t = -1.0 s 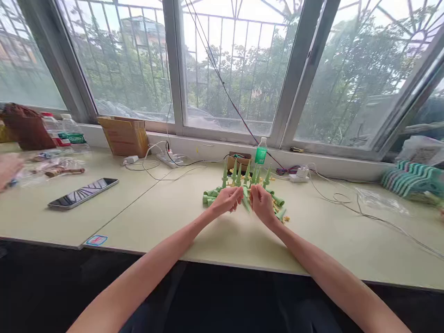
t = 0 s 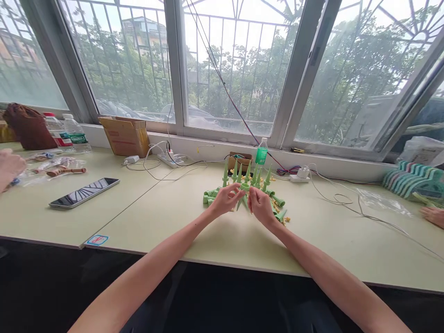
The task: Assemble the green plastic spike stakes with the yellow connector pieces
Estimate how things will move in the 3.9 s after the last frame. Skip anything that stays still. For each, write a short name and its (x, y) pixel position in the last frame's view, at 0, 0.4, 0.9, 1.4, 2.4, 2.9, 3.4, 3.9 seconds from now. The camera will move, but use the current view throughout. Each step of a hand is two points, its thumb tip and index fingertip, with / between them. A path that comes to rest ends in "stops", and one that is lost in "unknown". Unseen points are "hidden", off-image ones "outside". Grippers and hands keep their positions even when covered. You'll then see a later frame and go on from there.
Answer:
left hand: (246, 192)/(243, 191) (237, 182)/(237, 200) (240, 185)/(242, 207) (248, 197)/(244, 201) (245, 195)/(246, 193) (241, 184)/(242, 201) (245, 192)/(240, 200) (246, 197)/(244, 187)

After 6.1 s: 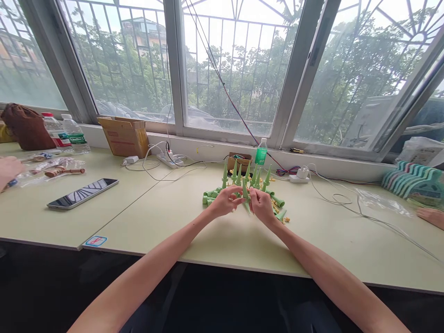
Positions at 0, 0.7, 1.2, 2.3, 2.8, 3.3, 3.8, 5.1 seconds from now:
left hand: (247, 199)/(248, 194) (243, 188)/(240, 200) (246, 194)/(240, 201) (238, 183)/(242, 210) (238, 185)/(243, 211) (246, 198)/(243, 203) (247, 196)/(243, 195) (247, 198)/(243, 197)

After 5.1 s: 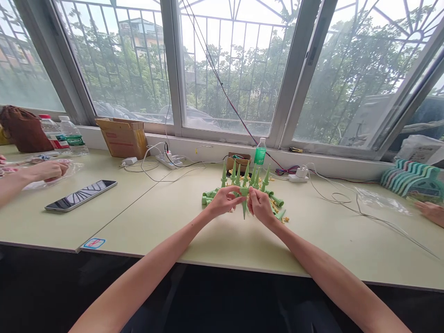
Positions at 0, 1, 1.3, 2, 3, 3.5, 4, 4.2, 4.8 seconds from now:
green plastic spike stake with yellow connector: (244, 198) (242, 188) (239, 190) (241, 190) (244, 190) (245, 188) (242, 193) (242, 196) (242, 200)
left hand: (246, 198)/(243, 197) (244, 189)/(243, 200) (238, 182)/(243, 202) (240, 186)/(243, 196) (246, 198)/(246, 193) (244, 189)/(241, 192) (242, 186)/(243, 194) (243, 187)/(241, 192) (247, 197)/(244, 190)

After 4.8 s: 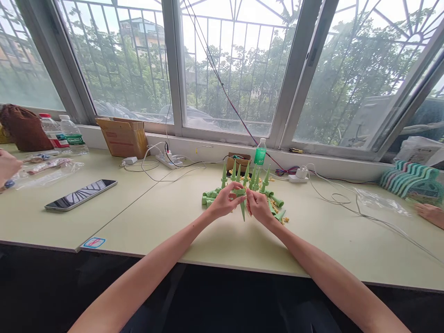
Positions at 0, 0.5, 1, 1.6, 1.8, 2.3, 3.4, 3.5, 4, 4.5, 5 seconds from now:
green plastic spike stake with yellow connector: (242, 200) (242, 193) (240, 198) (242, 196) (240, 195) (240, 195) (242, 190) (242, 190) (244, 190) (244, 195) (243, 195)
left hand: (247, 197)/(244, 190) (238, 182)/(237, 206) (238, 184)/(235, 212) (239, 185)/(245, 212) (239, 185)/(245, 210) (241, 189)/(244, 200) (246, 199)/(241, 195) (246, 198)/(241, 195) (243, 198)/(245, 195) (242, 188)/(239, 201) (246, 195)/(240, 197)
right hand: (247, 189)/(249, 206) (250, 189)/(250, 201) (247, 191)/(247, 203) (248, 190)/(250, 202) (247, 190)/(250, 202) (247, 191)/(251, 203) (248, 188)/(250, 200) stops

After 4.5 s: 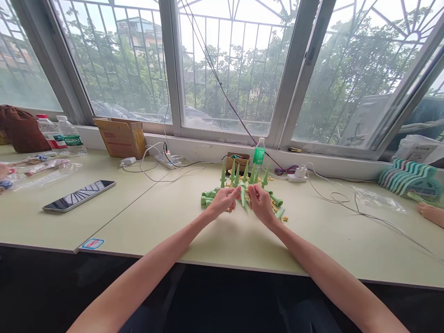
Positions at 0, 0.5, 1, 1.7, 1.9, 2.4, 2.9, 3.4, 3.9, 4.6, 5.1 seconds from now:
left hand: (241, 188)/(238, 200) (245, 194)/(239, 196) (246, 197)/(242, 192) (239, 183)/(241, 201) (241, 186)/(240, 199) (247, 198)/(242, 198) (237, 186)/(232, 199) (236, 183)/(235, 191) (241, 185)/(238, 191) (245, 196)/(240, 187) (235, 180)/(237, 190)

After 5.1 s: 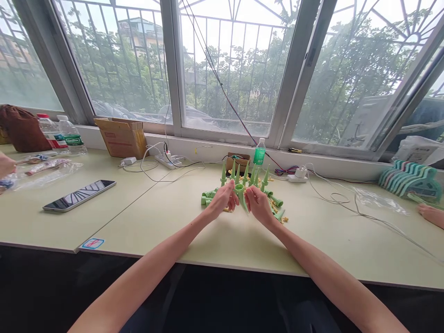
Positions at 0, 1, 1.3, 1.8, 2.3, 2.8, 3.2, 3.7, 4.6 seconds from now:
left hand: (235, 180)/(238, 190) (240, 188)/(240, 190) (244, 193)/(243, 188) (243, 190)/(241, 183) (236, 182)/(237, 193) (240, 185)/(238, 190) (246, 197)/(242, 189) (245, 193)/(241, 186) (239, 188)/(238, 187)

